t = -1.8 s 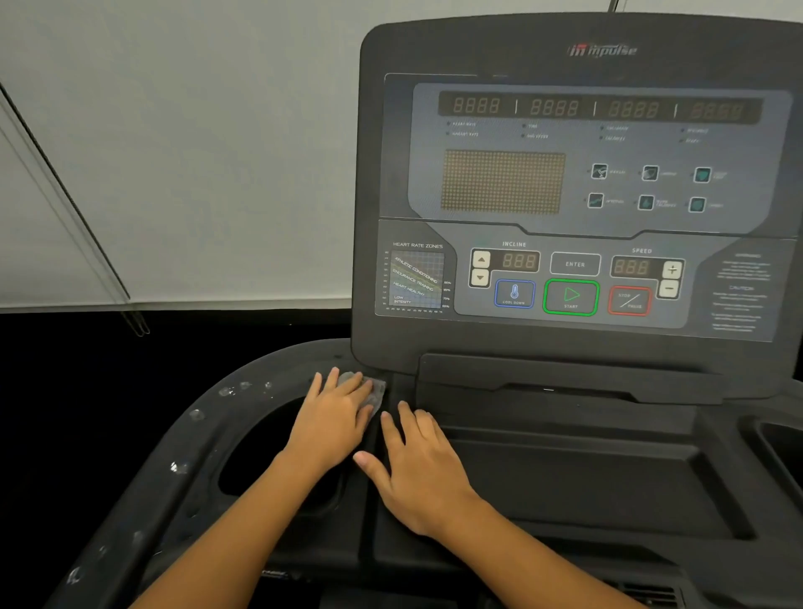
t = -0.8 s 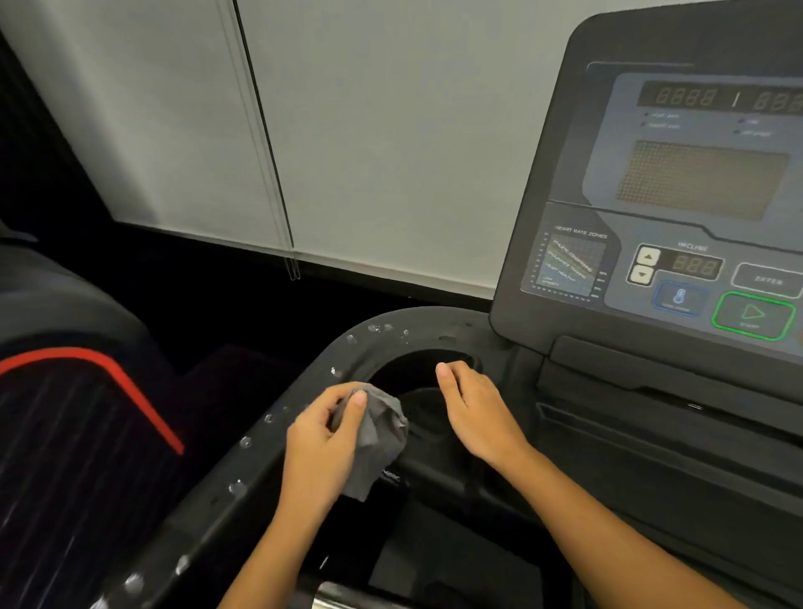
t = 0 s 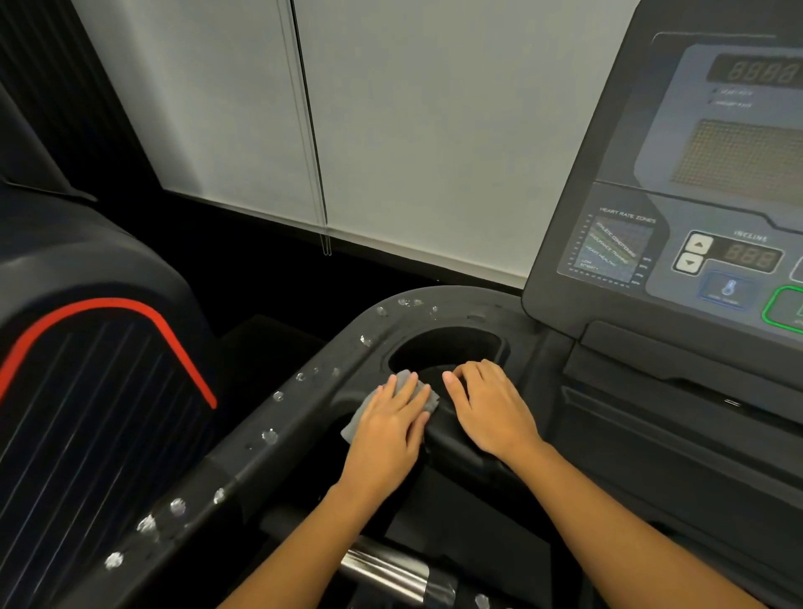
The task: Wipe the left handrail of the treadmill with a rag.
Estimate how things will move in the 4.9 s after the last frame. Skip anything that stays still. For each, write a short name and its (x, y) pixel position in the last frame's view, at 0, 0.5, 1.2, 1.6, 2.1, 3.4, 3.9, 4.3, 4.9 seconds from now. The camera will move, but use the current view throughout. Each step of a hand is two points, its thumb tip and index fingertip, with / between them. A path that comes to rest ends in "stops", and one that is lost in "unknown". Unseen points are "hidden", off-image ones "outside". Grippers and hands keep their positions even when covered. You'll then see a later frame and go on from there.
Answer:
gray cleaning rag: (391, 402) (393, 401) (423, 426) (430, 401) (429, 368) (359, 340) (369, 363) (371, 364) (380, 303)
left hand: (427, 409)/(428, 375) (422, 404)/(424, 370) (428, 391)/(430, 370) (399, 367)/(435, 364) (348, 366)/(343, 347) (335, 344)/(329, 334) (336, 343)/(331, 332) (338, 345)/(333, 337) (346, 354)/(341, 352)
right hand: (448, 374)/(452, 374) (448, 373)/(450, 375) (456, 359)/(442, 368) (407, 400)/(411, 349) (423, 353)/(417, 317) (382, 355)/(351, 328) (385, 374)/(358, 363) (384, 376)/(362, 368) (373, 314)/(375, 289)

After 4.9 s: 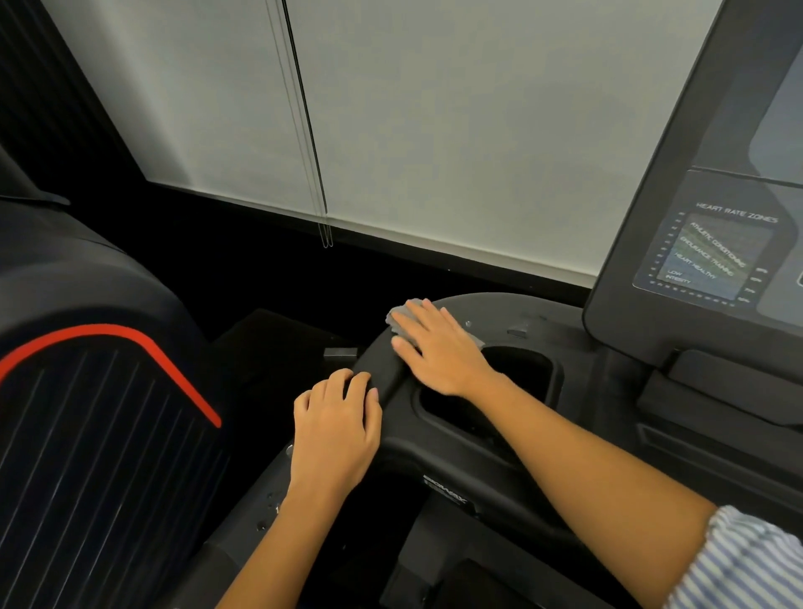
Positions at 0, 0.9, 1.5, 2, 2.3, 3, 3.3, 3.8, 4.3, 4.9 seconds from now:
gray cleaning rag: (404, 321) (523, 300) (564, 345) (438, 352) (486, 339) (559, 422) (468, 382) (448, 403) (455, 411) (441, 406)
left hand: (370, 393)/(362, 385) (371, 394)/(363, 384) (371, 396)/(360, 386) (372, 395)/(361, 385) (373, 396)/(362, 384) (393, 400)/(384, 383) (429, 392)/(424, 377) (418, 390)/(411, 374) (417, 391)/(411, 377) (419, 386)/(412, 365)
right hand: (398, 336)/(397, 304) (522, 322)/(513, 292) (567, 367)/(553, 339) (450, 361)/(432, 356) (508, 352)/(489, 335) (551, 378)/(545, 367) (479, 398)/(474, 368) (469, 422)/(439, 414) (478, 424)/(460, 422) (464, 426)/(438, 422)

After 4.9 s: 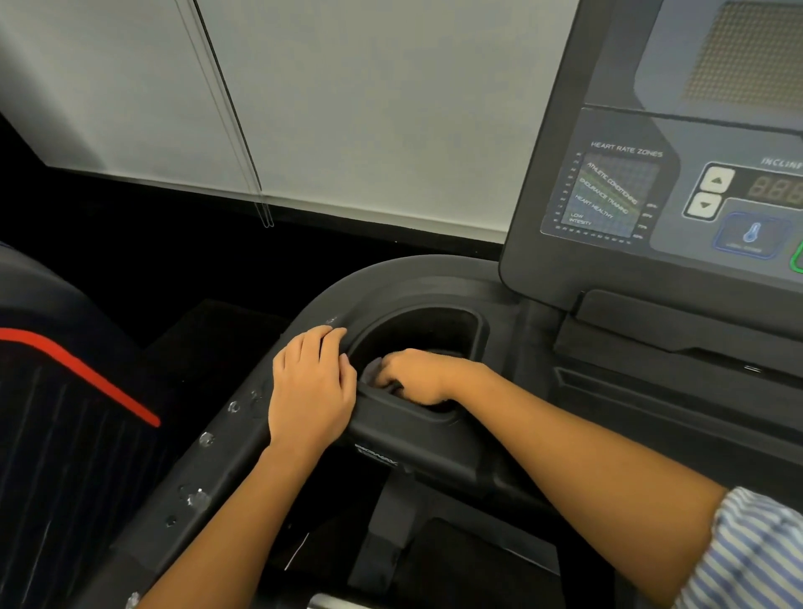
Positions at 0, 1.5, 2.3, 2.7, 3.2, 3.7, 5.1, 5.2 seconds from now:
gray cleaning rag: (374, 374) (403, 381) (328, 322) (328, 333) (317, 337) (288, 383) (221, 457) (217, 450)
left hand: (342, 356)/(337, 336) (322, 344)/(321, 319) (322, 339)/(316, 298) (331, 371)/(319, 344) (318, 406)/(298, 351) (295, 469)/(270, 397) (218, 501)/(176, 465) (207, 469)/(174, 459)
right hand: (397, 391)/(373, 391) (419, 402)/(394, 397) (377, 308)/(365, 314) (355, 324)/(355, 303) (348, 341)/(357, 313) (318, 368)/(319, 336) (315, 372)/(316, 344) (315, 373)/(316, 344)

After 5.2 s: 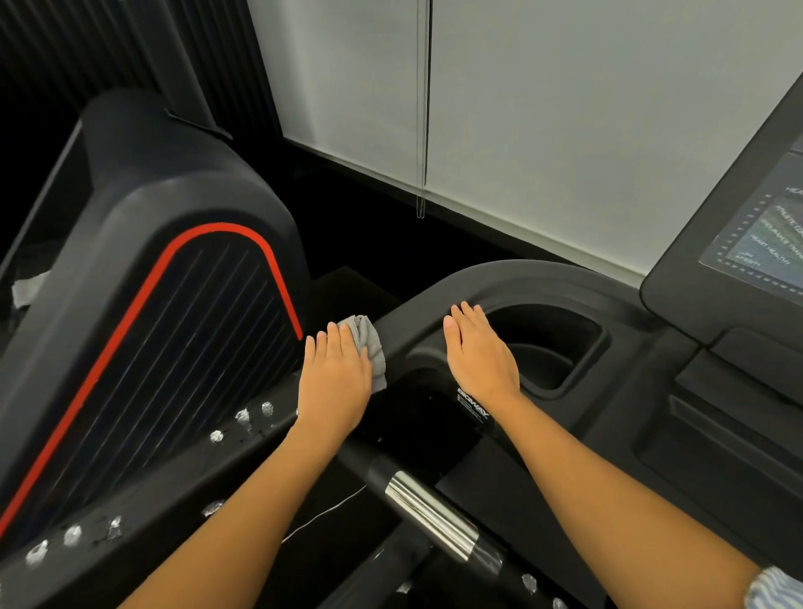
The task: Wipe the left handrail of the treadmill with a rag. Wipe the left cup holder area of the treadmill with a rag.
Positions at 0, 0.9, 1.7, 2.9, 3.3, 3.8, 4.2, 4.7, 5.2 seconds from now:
gray cleaning rag: (365, 347) (366, 386) (350, 370) (290, 385) (286, 385) (270, 392) (256, 406) (255, 412) (268, 427)
left hand: (358, 355)/(337, 342) (374, 396)/(379, 361) (200, 470)/(174, 438) (211, 475)/(186, 438) (200, 471)/(184, 434) (147, 460)/(149, 422) (142, 460)/(147, 421) (145, 462)/(153, 426) (153, 462)/(161, 426)
right hand: (449, 320)/(453, 302) (360, 385)/(340, 378) (339, 373)/(345, 348) (261, 396)/(275, 367) (264, 400)/(273, 370) (245, 400)/(259, 400) (249, 419)/(246, 395) (255, 426)/(254, 399) (252, 453)/(257, 400)

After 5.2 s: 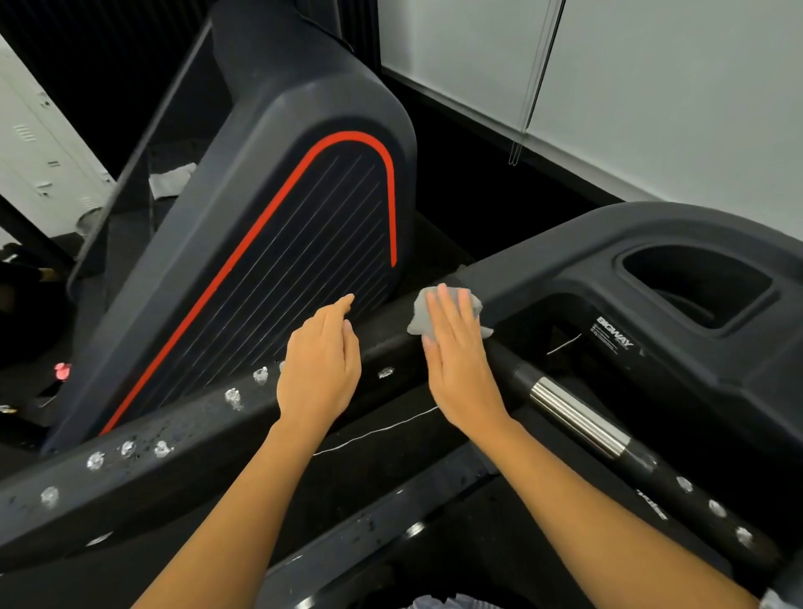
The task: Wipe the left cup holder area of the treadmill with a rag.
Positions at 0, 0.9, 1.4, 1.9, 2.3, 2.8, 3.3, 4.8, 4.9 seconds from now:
gray cleaning rag: (442, 313) (430, 341) (386, 371) (371, 375) (371, 396) (389, 349) (308, 363) (331, 344) (344, 343)
left hand: (346, 323)/(347, 296) (349, 326)/(353, 305) (348, 326)/(354, 306) (347, 324)/(354, 303) (346, 319)/(354, 303) (403, 353)/(389, 297) (324, 377)/(306, 344) (328, 339)/(318, 346) (349, 338)/(337, 333)
right hand: (425, 332)/(435, 287) (420, 351)/(457, 316) (360, 398)/(399, 345) (352, 398)/(378, 355) (372, 411)/(382, 362) (395, 320)/(371, 313) (392, 283)/(369, 304) (382, 305)/(381, 308) (381, 307)/(381, 309)

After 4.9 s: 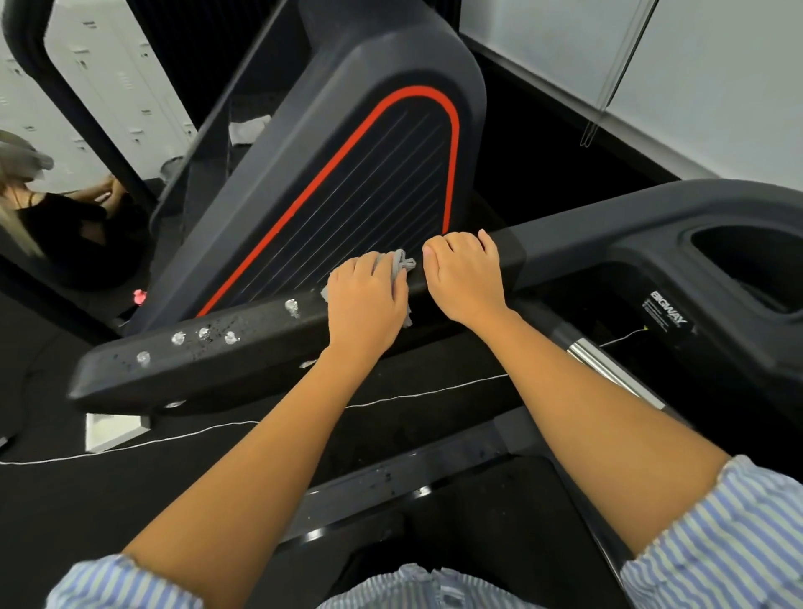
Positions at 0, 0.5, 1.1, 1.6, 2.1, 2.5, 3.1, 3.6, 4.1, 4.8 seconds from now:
gray cleaning rag: (394, 276) (342, 290) (320, 309) (324, 310) (326, 311) (322, 312) (291, 332) (289, 332) (297, 321) (254, 317)
left hand: (399, 270)/(388, 268) (338, 281)/(330, 286) (317, 306)/(309, 289) (324, 307)/(316, 287) (329, 313)/(321, 283) (320, 308)/(315, 287) (285, 332)/(289, 298) (281, 341)/(284, 306) (286, 326)/(289, 302) (93, 331)/(136, 300)
right hand: (433, 247)/(432, 254) (433, 250)/(431, 251) (429, 250)/(424, 248) (425, 255)/(424, 240) (423, 255)/(420, 240) (424, 254)/(420, 241) (393, 274)/(406, 245) (367, 285)/(385, 252) (368, 286)/(385, 252) (248, 331)/(259, 281)

